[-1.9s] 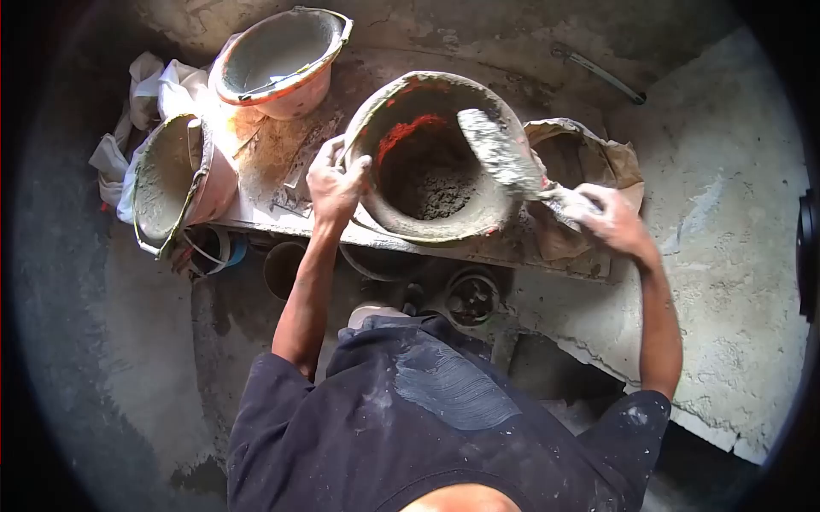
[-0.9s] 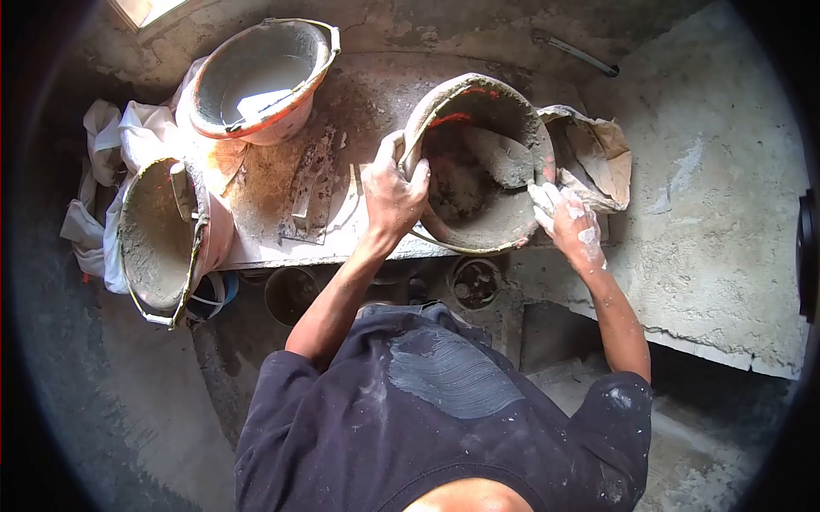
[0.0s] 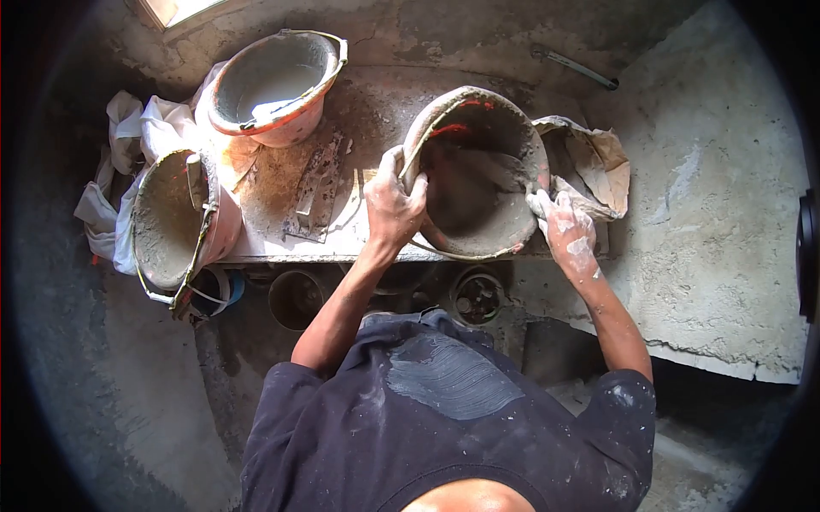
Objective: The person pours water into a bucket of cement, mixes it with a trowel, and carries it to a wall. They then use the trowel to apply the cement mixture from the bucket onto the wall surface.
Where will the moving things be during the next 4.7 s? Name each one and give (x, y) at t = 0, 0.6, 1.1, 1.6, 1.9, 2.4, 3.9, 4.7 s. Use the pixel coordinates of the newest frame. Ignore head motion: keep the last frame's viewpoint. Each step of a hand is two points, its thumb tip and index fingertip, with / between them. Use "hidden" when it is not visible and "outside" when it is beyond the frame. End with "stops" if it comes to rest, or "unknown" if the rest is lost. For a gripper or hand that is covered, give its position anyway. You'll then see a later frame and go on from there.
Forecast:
cement-coated orange mixing bucket: (474, 174) (437, 164) (442, 169) (445, 167) (443, 168) (440, 164) (433, 163) (402, 164)
pointed trowel with wooden handle: (519, 182) (498, 168) (488, 161) (464, 148) (444, 131) (446, 113) (512, 163) (432, 163)
left hand: (422, 176)/(406, 151) (377, 183)/(359, 170) (365, 163)/(360, 180) (376, 153)/(370, 161) (401, 153)/(392, 155) (377, 150)/(370, 154) (376, 170)/(370, 184) (222, 83)/(206, 81)
right hand: (544, 220)/(544, 192) (530, 213)/(530, 194) (513, 223)/(516, 205) (492, 209)/(493, 169) (470, 187)/(468, 149) (475, 165)/(478, 140) (520, 200)/(518, 188) (382, 90)/(393, 82)

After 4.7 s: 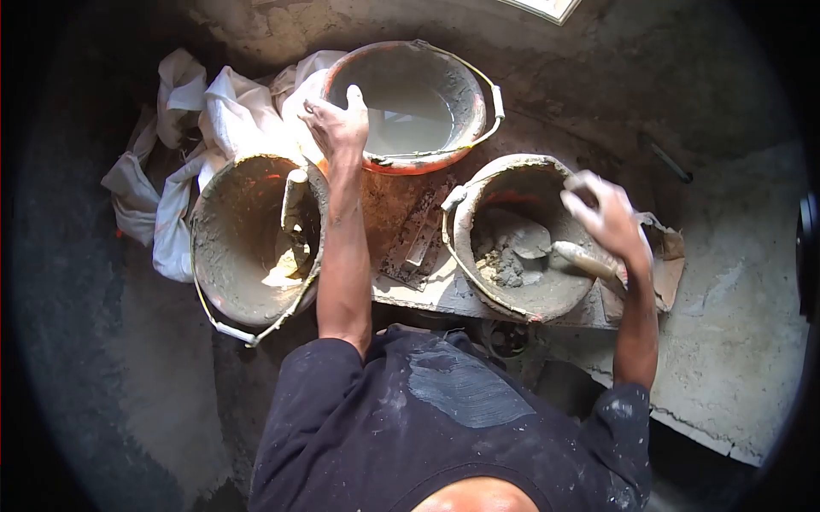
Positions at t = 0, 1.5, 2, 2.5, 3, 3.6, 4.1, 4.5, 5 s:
pointed trowel with wooden handle: (553, 250) (553, 250) (553, 250) (553, 250) (553, 250) (553, 250) (553, 250) (553, 250) (586, 243)
orange bucket of water: (404, 109) (527, 101) (540, 108) (545, 118) (541, 113) (498, 90) (413, 108) (408, 121) (408, 121)
left hand: (349, 90)/(325, 79) (446, 92)/(441, 67) (466, 98)/(458, 63) (476, 99)/(472, 62) (467, 96)/(464, 62) (401, 80)/(409, 73) (343, 120)/(352, 121) (450, 218)/(427, 190) (491, 237)/(486, 212)
right hand: (567, 198)/(573, 187) (602, 121)/(605, 126) (606, 146)/(605, 146) (609, 157)/(607, 159) (608, 154)/(605, 157) (587, 103)/(583, 107) (480, 95)/(485, 103) (565, 238)/(579, 221) (609, 273)/(614, 242)

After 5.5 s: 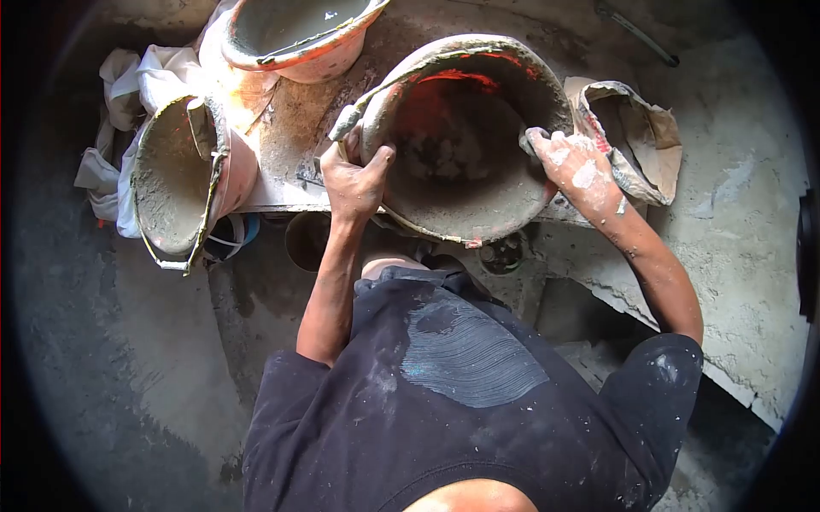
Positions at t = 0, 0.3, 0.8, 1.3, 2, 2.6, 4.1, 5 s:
cement-coated orange mixing bucket: (466, 141) (474, 144) (486, 143) (495, 158) (475, 144) (469, 139) (478, 141) (479, 137)
pointed trowel with wooden handle: (523, 141) (516, 154) (546, 134) (552, 182) (507, 200) (472, 194) (519, 159) (542, 147)
left hand: (389, 145)/(376, 120) (397, 139)/(388, 113) (407, 132)/(400, 100) (428, 123)/(422, 89) (398, 121)/(394, 96) (388, 127)/(382, 105) (389, 134)/(381, 108) (401, 129)/(394, 107)
right hand: (553, 170)/(534, 130) (550, 169)/(537, 154) (568, 162)/(562, 147) (569, 207)/(564, 166) (530, 232)/(532, 197) (484, 209)/(488, 213) (539, 200)/(550, 170) (528, 191)/(543, 166)

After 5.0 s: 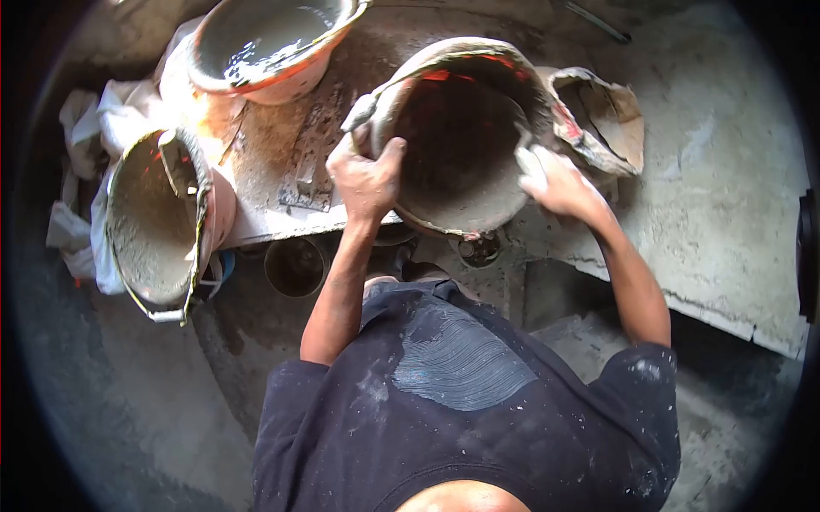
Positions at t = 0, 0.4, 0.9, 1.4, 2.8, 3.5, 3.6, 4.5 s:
cement-coated orange mixing bucket: (463, 138) (466, 143) (478, 147) (476, 141) (480, 144) (472, 138) (472, 139) (487, 149)
pointed trowel with wooden handle: (524, 141) (473, 162) (512, 150) (527, 136) (490, 201) (494, 189) (493, 196) (510, 197)
left hand: (398, 140)/(386, 118) (388, 148)/(378, 121) (409, 141)/(399, 112) (410, 130)/(400, 102) (419, 135)/(408, 106) (419, 125)/(404, 97) (420, 124)/(405, 95) (443, 127)/(435, 96)
right hand: (519, 184)/(527, 158) (486, 195)/(488, 176) (514, 172)/(518, 149) (534, 187)/(534, 158) (493, 209)/(492, 215) (489, 177)/(511, 196) (485, 185)/(509, 203) (516, 209)/(518, 199)

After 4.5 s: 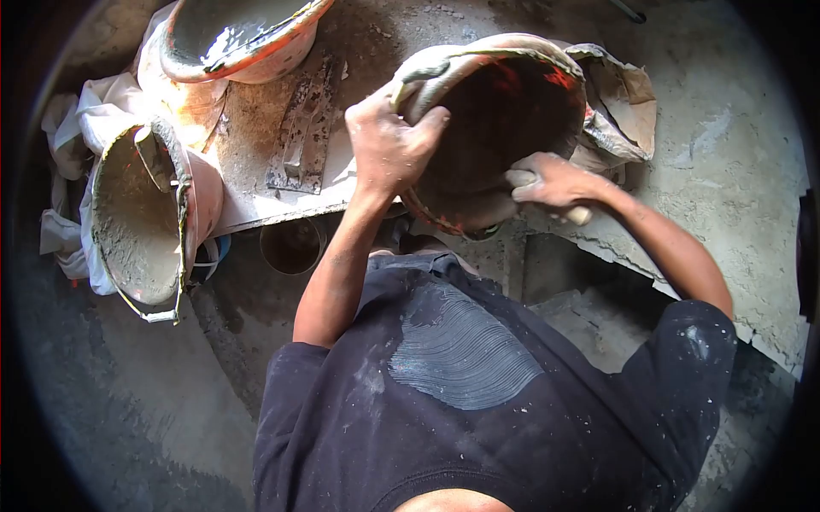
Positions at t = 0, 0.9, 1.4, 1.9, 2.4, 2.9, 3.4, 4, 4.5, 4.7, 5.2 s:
cement-coated orange mixing bucket: (492, 134) (480, 115) (475, 111) (473, 108) (465, 98) (480, 109) (507, 137) (509, 135) (509, 134) (507, 131) (519, 138)
pointed trowel with wooden handle: (514, 180) (497, 176) (543, 82) (483, 170) (512, 115) (536, 130) (535, 166) (544, 158) (525, 192) (555, 142) (541, 178)
left hand: (440, 108)/(431, 73) (412, 92)/(397, 65) (410, 91)/(396, 60) (398, 91)/(386, 63) (389, 83)/(376, 59) (415, 88)/(398, 58) (463, 111)/(453, 69) (446, 113)/(434, 74) (443, 111)/(430, 80) (443, 110)/(428, 75) (469, 107)/(457, 74)
right hand: (521, 195)/(523, 183) (491, 168)/(506, 184) (559, 119)/(562, 111) (489, 174)/(497, 185) (512, 106)/(524, 130) (549, 150)/(558, 140) (545, 179)/(548, 165) (559, 149)/(551, 176) (522, 185)/(540, 194) (564, 165)/(574, 155) (531, 186)/(539, 183)

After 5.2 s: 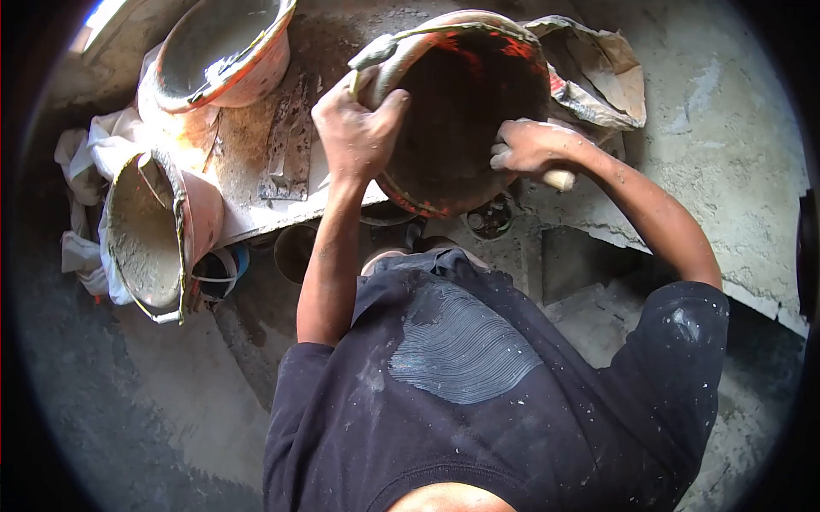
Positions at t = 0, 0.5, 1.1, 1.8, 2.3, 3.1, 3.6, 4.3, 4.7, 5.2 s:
cement-coated orange mixing bucket: (457, 113) (428, 93) (413, 90) (401, 88) (397, 87) (401, 84) (396, 82) (417, 90) (416, 89) (407, 89)
pointed trowel with wooden handle: (510, 156) (472, 104) (469, 116) (478, 103) (466, 110) (471, 106) (468, 88) (457, 130) (451, 132) (461, 123)
left hand: (398, 92)/(384, 65) (348, 80)/(341, 62) (336, 84)/(329, 67) (331, 82)/(317, 55) (330, 79)/(320, 57) (325, 75)/(315, 62) (318, 77)/(310, 64) (341, 85)/(332, 66) (337, 85)/(331, 68) (325, 89)/(317, 73)
right hand: (498, 164)/(511, 162) (473, 90)/(473, 114) (499, 142)/(496, 128) (528, 131)/(505, 111) (503, 121)/(500, 116) (527, 122)/(497, 95) (530, 119)/(504, 86) (502, 150)/(483, 121) (513, 158)/(496, 143) (520, 168)/(510, 143)

